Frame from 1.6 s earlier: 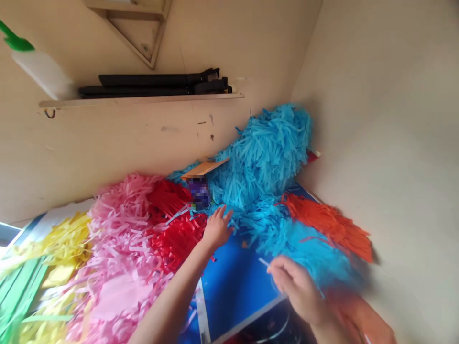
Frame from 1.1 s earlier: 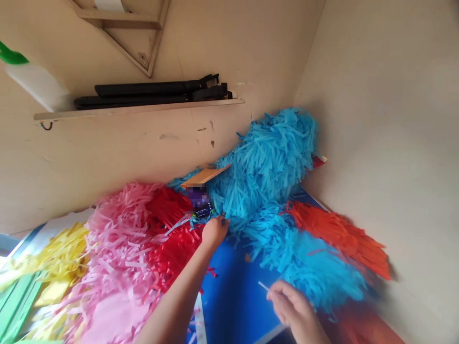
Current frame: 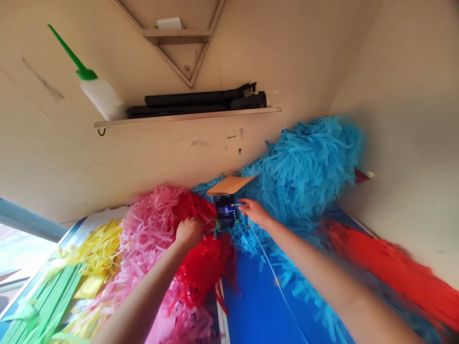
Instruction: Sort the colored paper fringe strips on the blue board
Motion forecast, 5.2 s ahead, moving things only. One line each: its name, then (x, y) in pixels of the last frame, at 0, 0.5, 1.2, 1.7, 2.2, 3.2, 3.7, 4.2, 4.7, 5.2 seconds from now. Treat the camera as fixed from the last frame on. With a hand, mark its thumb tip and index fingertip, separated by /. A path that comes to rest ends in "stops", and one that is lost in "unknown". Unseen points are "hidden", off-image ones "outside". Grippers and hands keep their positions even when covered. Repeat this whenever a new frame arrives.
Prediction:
white plastic ribbon: (269, 263) (269, 264) (274, 276) (274, 278) (279, 293) outside outside outside outside outside
left hand: (205, 229)/(203, 227) (220, 229)/(224, 229) (211, 207)/(214, 209) (211, 199)/(217, 201) (213, 206)/(215, 207) outside outside outside outside outside
right hand: (239, 207)/(236, 203) (238, 206)/(233, 206) (241, 233)/(243, 234) (248, 234)/(246, 235) (258, 238)/(259, 238) outside outside outside outside outside

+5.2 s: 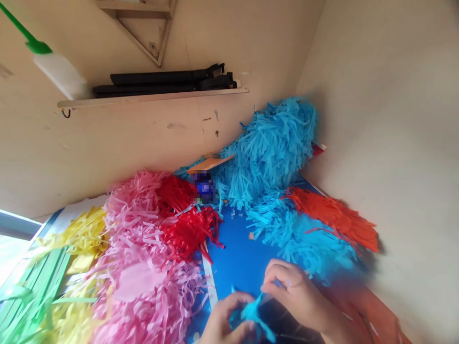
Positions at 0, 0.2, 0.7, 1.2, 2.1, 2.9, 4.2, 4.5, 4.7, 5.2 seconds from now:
white plastic ribbon: (280, 285) (309, 282) (276, 277) (266, 276) (250, 273) hidden hidden (353, 226) (326, 225) (326, 225)
blue paper tassel: (254, 315) (249, 305) (244, 316) (246, 313) (239, 318) (248, 319) hidden (238, 341) hidden hidden
left hand: (252, 321)/(252, 302) (236, 319)/(238, 296) (241, 281)/(239, 285) (244, 280)/(241, 281) (240, 281)/(239, 280) (248, 291)/(244, 292) unknown
right hand: (264, 282)/(272, 294) (271, 273)/(276, 282) (243, 284)/(244, 282) (248, 276)/(247, 280) (249, 280)/(256, 310) (246, 291)/(248, 291) unknown

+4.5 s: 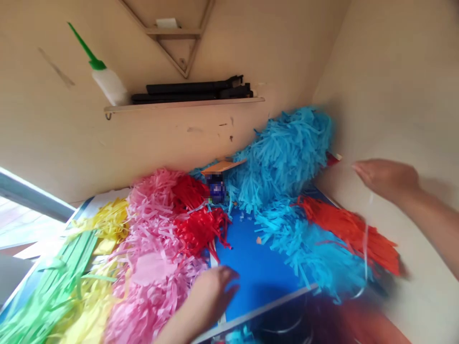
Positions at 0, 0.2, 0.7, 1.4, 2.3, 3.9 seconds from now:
white plastic ribbon: (366, 239) (339, 235) stops
red fringed paper sheet: (202, 230) (202, 230) (194, 228) (187, 232) (213, 226) (318, 229)
stack of red fringed paper: (196, 229) (196, 229) (189, 226) (181, 232) (180, 222) (177, 207)
left hand: (236, 284)/(238, 280) (189, 232)/(194, 230) (178, 217)/(181, 214) (174, 221)/(175, 220) (161, 201)/(162, 203) (171, 191)/(167, 187)
right hand: (363, 158)/(358, 167) (311, 191)/(311, 186) (219, 234)/(213, 229) (185, 217)/(185, 217) (242, 217)/(242, 220) (328, 208)/(324, 209)

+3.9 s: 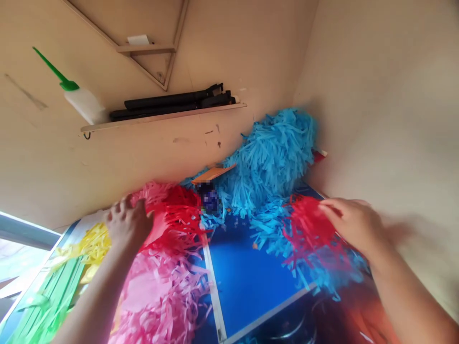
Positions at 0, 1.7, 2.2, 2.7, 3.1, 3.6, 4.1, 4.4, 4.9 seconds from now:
red fringed paper sheet: (311, 227) (245, 262) (252, 254) (244, 259) (241, 262) (235, 268) (235, 263) stops
stack of red fringed paper: (166, 222) (147, 234) stops
left hand: (159, 205)/(155, 202) (221, 266)/(230, 253) (232, 265)/(240, 251) (230, 277)/(239, 259) (236, 283)/(241, 266) (213, 295)/(221, 268) (224, 262)/(224, 269) stops
right hand: (317, 206)/(314, 206) (234, 305)/(227, 301) unknown

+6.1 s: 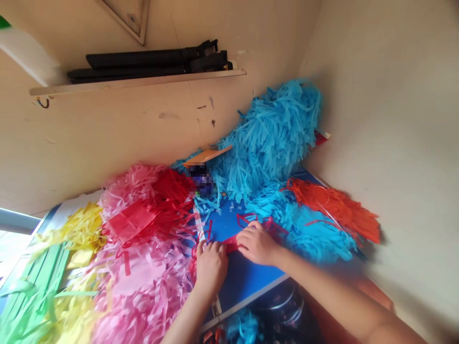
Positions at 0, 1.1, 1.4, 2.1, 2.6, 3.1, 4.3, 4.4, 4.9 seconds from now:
left hand: (221, 251)/(226, 251) (218, 243)/(214, 253) (217, 243)/(215, 241) (226, 247)/(226, 250) (220, 246)/(223, 249) (217, 245)/(218, 249) (225, 245)/(226, 248) stops
right hand: (239, 247)/(238, 246) (239, 235)/(245, 238) (238, 235)/(243, 235) (238, 238)/(241, 243) (235, 238)/(238, 243) (241, 233)/(245, 236) (234, 236)/(238, 240) (234, 238)/(238, 238) (241, 236)/(241, 240)

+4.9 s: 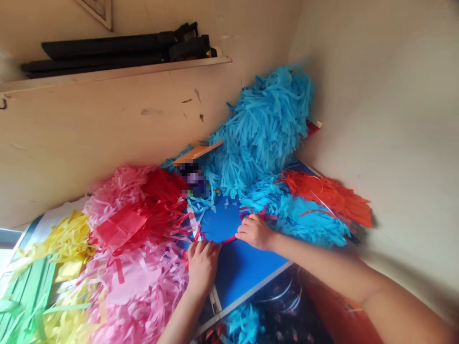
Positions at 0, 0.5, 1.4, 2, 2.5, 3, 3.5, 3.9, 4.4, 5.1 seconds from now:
red fringed paper sheet: (227, 241) (229, 241) (233, 237) (228, 241) (238, 268) (235, 290) (227, 311) (216, 301) (202, 294) (223, 288)
left hand: (215, 248)/(223, 245) (214, 247)/(216, 249) (220, 248)/(231, 240) (224, 246)/(229, 249) (212, 260)/(220, 258) (215, 272)/(220, 268) (222, 273)/(225, 269) (217, 271)/(221, 271) (195, 260)/(199, 265) (224, 260)/(227, 262)
right hand: (238, 233)/(238, 237) (240, 232)/(241, 234) (243, 229)/(244, 233) (231, 241)/(235, 243) (220, 254)/(224, 264) (220, 272)/(226, 271) (221, 269)/(226, 260) (213, 261)/(221, 262) (211, 212)/(209, 211) (229, 255)/(228, 256)

